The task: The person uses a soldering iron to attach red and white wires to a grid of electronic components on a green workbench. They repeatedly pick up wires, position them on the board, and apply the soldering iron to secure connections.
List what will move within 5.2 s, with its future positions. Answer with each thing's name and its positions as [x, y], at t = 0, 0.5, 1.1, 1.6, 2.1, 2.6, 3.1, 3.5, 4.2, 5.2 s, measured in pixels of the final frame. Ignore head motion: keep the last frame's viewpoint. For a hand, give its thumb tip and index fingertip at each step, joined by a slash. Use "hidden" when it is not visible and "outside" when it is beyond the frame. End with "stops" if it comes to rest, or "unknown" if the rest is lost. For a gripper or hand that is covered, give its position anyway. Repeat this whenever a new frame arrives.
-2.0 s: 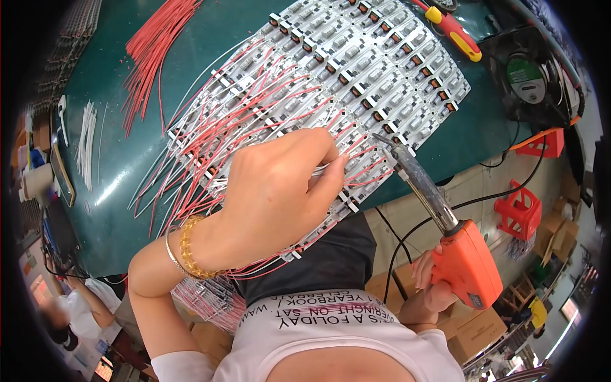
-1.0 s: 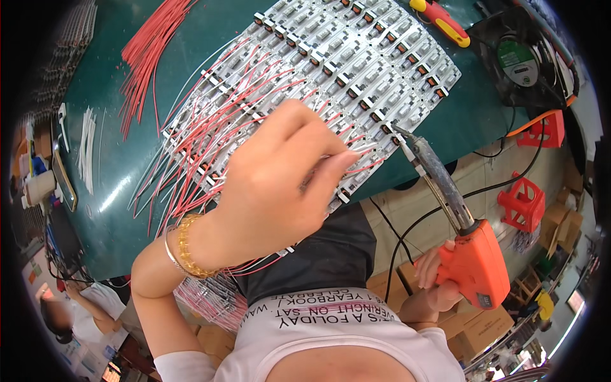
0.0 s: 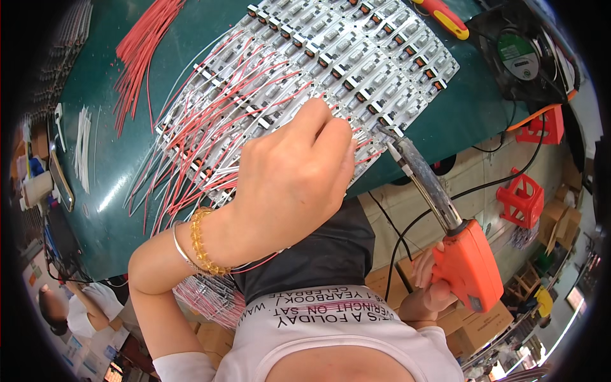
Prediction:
orange soldering gun: [462, 237] [462, 242] [462, 244] [489, 223] [470, 80] [461, 183] [350, 94] [356, 108] [378, 114] [386, 129]
white circuit board panel: [307, 99] [307, 99] [307, 99] [307, 99] [285, 116] [249, 162] stops
small bunch of white wires: hidden hidden hidden [374, 155] [249, 130] [149, 120] [188, 94] [187, 95] [183, 96] [190, 100]
left hand: [338, 146]/[335, 147] [349, 155]/[346, 157] [354, 157]/[348, 159] [352, 157]/[353, 151] [269, 151]/[264, 146] [148, 131]/[149, 129] [198, 81]/[191, 89] [196, 82]/[190, 91] [197, 82]/[190, 86] [197, 89]/[191, 89]
right hand: [438, 295]/[434, 250] [445, 301]/[436, 262] [442, 298]/[429, 280] [463, 284]/[457, 216] [477, 175]/[427, 113] [379, 286]/[419, 176] [316, 214]/[361, 142] [323, 225]/[364, 171] [352, 238]/[379, 156] [355, 241]/[387, 171]

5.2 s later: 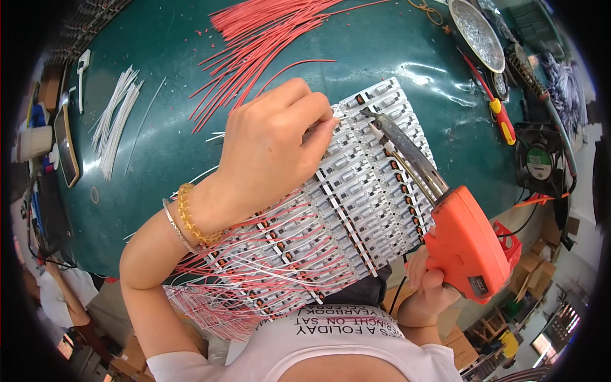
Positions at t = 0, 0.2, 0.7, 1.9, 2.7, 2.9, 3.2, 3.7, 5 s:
orange soldering gun: [453, 203] [457, 214] [442, 212] [479, 228] [451, 228] [448, 226] [456, 232] [471, 241] [467, 252]
small bunch of white wires: [310, 129] [232, 126] [234, 145] hidden hidden hidden hidden hidden hidden
small bunch of white wires: hidden hidden hidden [128, 98] [325, 154] [328, 154] [329, 154] [344, 138] [363, 173]
left hand: [321, 121]/[318, 120] [331, 128]/[328, 126] [337, 133]/[332, 135] [120, 104]/[116, 107] [336, 154]/[325, 156] [336, 154]/[325, 156] [336, 153]/[325, 154] [338, 149]/[324, 156] [346, 175]/[339, 181]
right hand: [427, 279]/[439, 229] [438, 286]/[443, 230] [410, 284]/[427, 240] [456, 283]/[454, 234] [435, 294]/[429, 242] [428, 292]/[428, 244] [429, 298]/[434, 243] [450, 301]/[443, 243] [443, 308]/[442, 251]

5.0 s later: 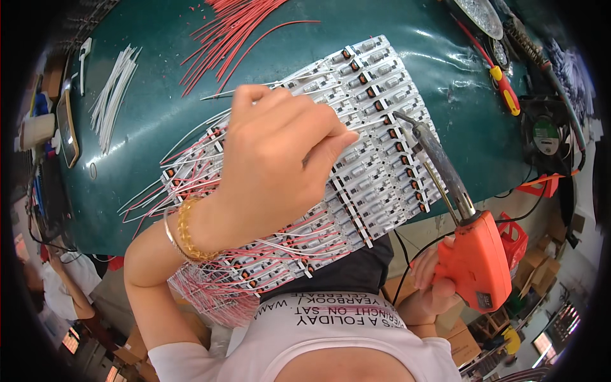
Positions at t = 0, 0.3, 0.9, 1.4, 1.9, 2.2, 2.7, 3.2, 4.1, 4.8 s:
orange soldering gun: [473, 227] [455, 227] [456, 230] [464, 237] [458, 238] [462, 238] [453, 245] [450, 245] [460, 256] [456, 256]
small bunch of white wires: [353, 130] [325, 144] [325, 141] [332, 152] [331, 154] [331, 153] [341, 163] [358, 160] [373, 170] [373, 170]
left hand: [335, 133]/[327, 138] [337, 139]/[327, 144] [335, 135]/[328, 140] [346, 147]/[337, 154] [346, 148]/[334, 155] [344, 148]/[336, 153] [351, 159]/[346, 163] [351, 156]/[347, 165] [357, 173]/[350, 181] [355, 172]/[348, 183]
right hand: [448, 289]/[446, 227] [430, 291]/[439, 234] [426, 294]/[440, 236] [440, 300]/[443, 241] [414, 292]/[433, 247] [434, 298]/[441, 237] [426, 302]/[431, 257] [425, 296]/[418, 264] [434, 309]/[443, 256] [422, 310]/[432, 266]

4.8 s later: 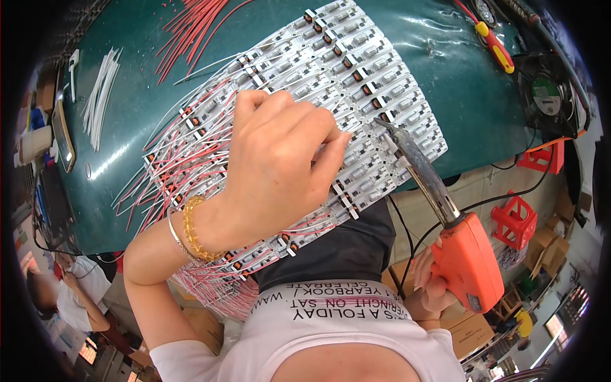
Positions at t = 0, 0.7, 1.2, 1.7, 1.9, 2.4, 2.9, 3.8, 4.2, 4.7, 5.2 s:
orange soldering gun: [460, 229] [459, 231] [461, 234] [466, 237] [457, 240] [463, 242] [489, 233] [487, 239] [468, 252] [461, 254] [472, 261]
small bunch of white wires: [351, 133] [361, 145] [364, 146] [368, 156] [374, 157] hidden hidden hidden hidden hidden hidden
small bunch of white wires: hidden hidden hidden hidden hidden hidden hidden [285, 190] [333, 176] [363, 170] [378, 182]
left hand: [333, 136]/[324, 148] [345, 143]/[339, 153] [346, 144]/[340, 157] [349, 155]/[349, 155] [357, 156]/[353, 161] [360, 154]/[354, 162] [178, 70]/[163, 60] [314, 160]/[312, 154] [348, 171]/[337, 172] [351, 173]/[342, 178] [354, 180]/[351, 191]
right hand: [426, 291]/[435, 242] [433, 291]/[442, 235] [436, 295]/[443, 238] [441, 298]/[447, 236] [437, 299]/[447, 237] [434, 300]/[443, 242] [456, 290]/[462, 228] [456, 296]/[459, 234] [436, 308]/[444, 246] [429, 315]/[439, 260] [437, 315]/[443, 255]

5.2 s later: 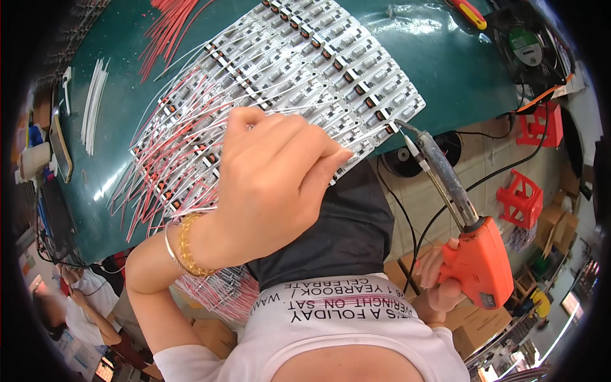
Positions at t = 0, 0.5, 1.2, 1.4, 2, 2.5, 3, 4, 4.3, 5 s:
orange soldering gun: [476, 232] [450, 238] [479, 223] [477, 232] [467, 235] [461, 234] [456, 236] [472, 243] [493, 231] [500, 164]
small bunch of white wires: [351, 147] [347, 155] [349, 151] [355, 152] [352, 152] [351, 153] [349, 154] [347, 155] [349, 158] [95, 93]
left hand: [327, 149]/[323, 158] [331, 157]/[325, 166] [336, 157]/[328, 166] [339, 154]/[331, 163] [334, 155]/[329, 165] [333, 155]/[327, 165] [333, 158]/[327, 165] [327, 158]/[322, 168] [329, 160]/[327, 169] [97, 96]/[94, 98]
right hand: [444, 296]/[444, 230] [420, 287]/[424, 279] [449, 288]/[452, 218] [449, 295]/[451, 233] [445, 292]/[444, 229] [437, 293]/[444, 232] [435, 288]/[426, 281] [441, 300]/[444, 244] [464, 286]/[460, 218] [480, 224]/[470, 167]

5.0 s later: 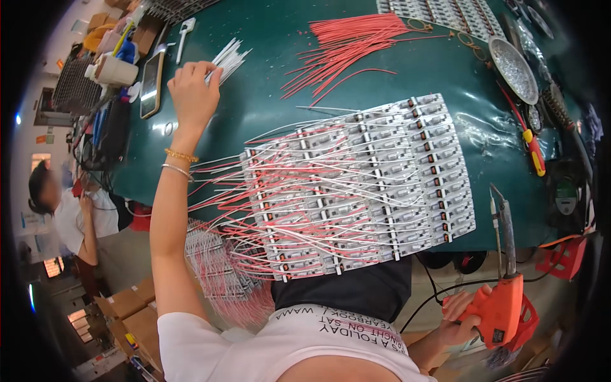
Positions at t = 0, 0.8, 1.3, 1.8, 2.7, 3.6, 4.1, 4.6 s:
orange soldering gun: [508, 284] [505, 272] [508, 274] [522, 268] [515, 217] [485, 201] [495, 219] [482, 217]
small bunch of red wires: hidden [347, 27] [353, 35] [329, 50] [365, 119] [356, 124] [365, 122] [366, 126]
left hand: [220, 69]/[216, 69] [339, 29]/[336, 28] [349, 19]/[335, 10] [355, 56]/[348, 55] [381, 113]/[374, 110] [386, 117]/[376, 113] [385, 124]/[380, 119] [382, 121]/[377, 119]
right hand: [476, 322]/[486, 279] [472, 309]/[483, 272] [476, 311]/[486, 273] [489, 304]/[505, 267] [483, 282]/[490, 233] [458, 262]/[468, 228] [460, 282]/[474, 243] [454, 279]/[463, 244]

